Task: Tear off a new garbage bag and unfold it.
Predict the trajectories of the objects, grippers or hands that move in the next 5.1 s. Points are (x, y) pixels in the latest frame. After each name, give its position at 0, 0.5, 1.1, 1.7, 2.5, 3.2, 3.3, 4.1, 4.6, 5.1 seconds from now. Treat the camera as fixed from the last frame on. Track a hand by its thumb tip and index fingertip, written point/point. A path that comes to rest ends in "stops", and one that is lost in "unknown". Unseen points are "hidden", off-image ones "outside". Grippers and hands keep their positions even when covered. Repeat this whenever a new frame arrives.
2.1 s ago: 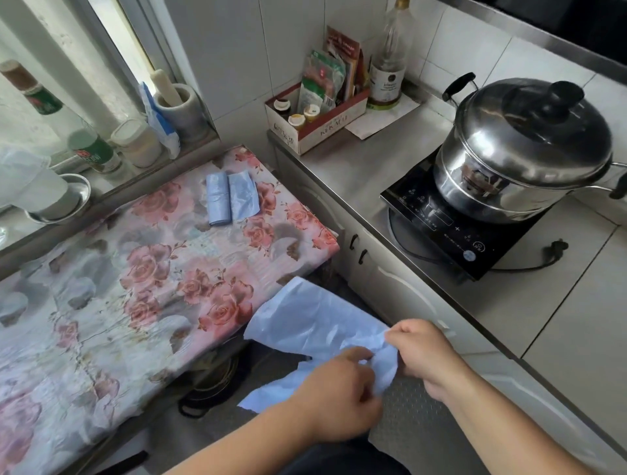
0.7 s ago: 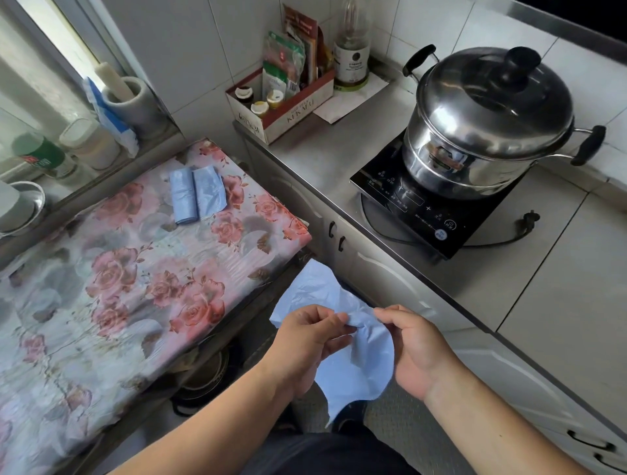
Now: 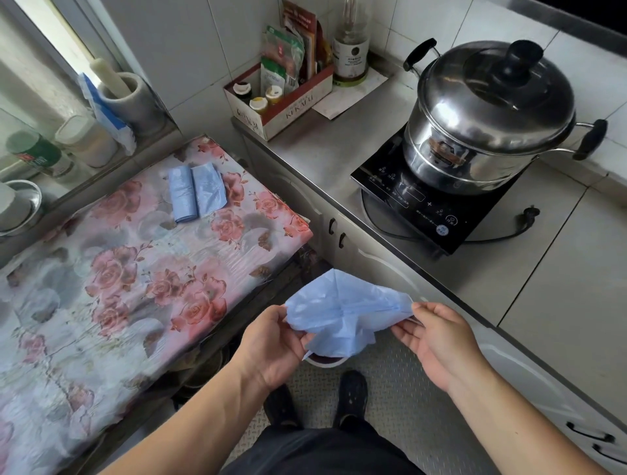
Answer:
light blue garbage bag: (345, 311) (355, 327) (328, 337) (329, 341) (354, 345) (361, 352) (358, 346) (342, 329) (325, 346) (325, 349)
left hand: (297, 314)/(315, 303) (317, 344)/(300, 336) (274, 287)/(278, 309) (295, 342)/(278, 341) (284, 344)/(296, 337) (354, 387)/(326, 330) (360, 375)/(339, 360) (339, 340)/(324, 341) (292, 347)/(293, 338) (261, 323)/(254, 326)
right hand: (411, 306)/(407, 306) (427, 311)/(417, 303) (397, 312)/(409, 311) (397, 325)/(386, 321) (422, 343)/(439, 354) (366, 357)/(360, 345) (360, 361)/(352, 345) (320, 334)/(323, 346) (372, 351)/(360, 330) (384, 332)/(374, 328)

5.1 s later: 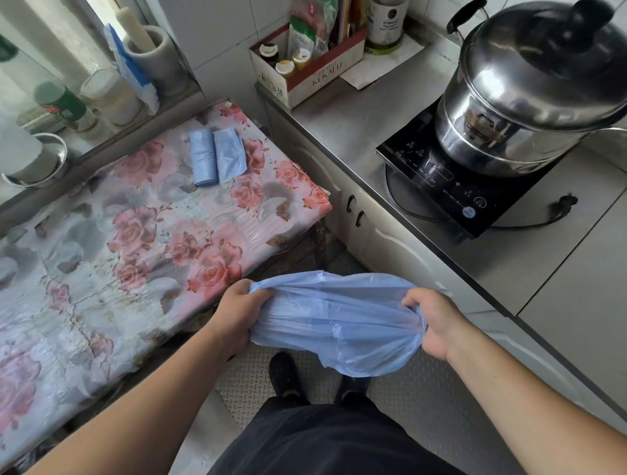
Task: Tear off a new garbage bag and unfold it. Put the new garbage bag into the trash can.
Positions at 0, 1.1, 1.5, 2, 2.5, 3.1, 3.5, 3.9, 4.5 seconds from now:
light blue garbage bag: (338, 320) (345, 318) (348, 333) (349, 340) (348, 311) (339, 304) (329, 308) (336, 310) (336, 316)
left hand: (276, 290)/(269, 292) (302, 310)/(296, 317) (332, 329)/(320, 328) (330, 325)/(312, 344) (329, 306)/(325, 316) (319, 309)/(317, 302) (306, 305)/(302, 306) (315, 325)/(318, 318) (309, 335)/(309, 327)
right hand: (399, 309)/(389, 304) (395, 300)/(386, 298) (358, 357)/(361, 346) (360, 345)/(368, 345) (364, 308)/(370, 317) (355, 311)/(356, 314) (347, 313)/(349, 314) (357, 318)/(355, 318) (360, 332)/(362, 324)

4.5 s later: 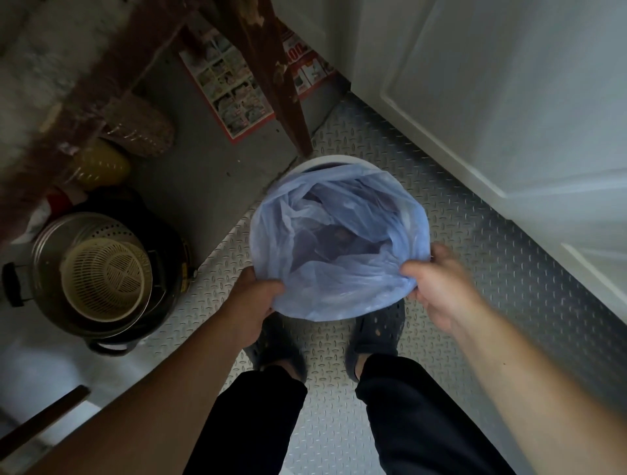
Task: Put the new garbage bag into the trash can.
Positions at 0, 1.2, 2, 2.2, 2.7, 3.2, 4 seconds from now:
light blue garbage bag: (338, 243) (337, 228) (336, 238) (336, 231) (337, 230) (337, 237) (336, 235)
left hand: (282, 292)/(281, 272) (324, 261)/(330, 251) (315, 225)/(315, 211) (314, 224)/(316, 215) (279, 191)/(277, 189) (281, 177)/(288, 183) (280, 259)/(285, 259)
right hand: (398, 276)/(401, 254) (353, 257)/(350, 239) (350, 193)/(374, 193) (349, 231)/(345, 234) (376, 171)/(379, 177) (367, 165)/(370, 170) (410, 234)/(402, 235)

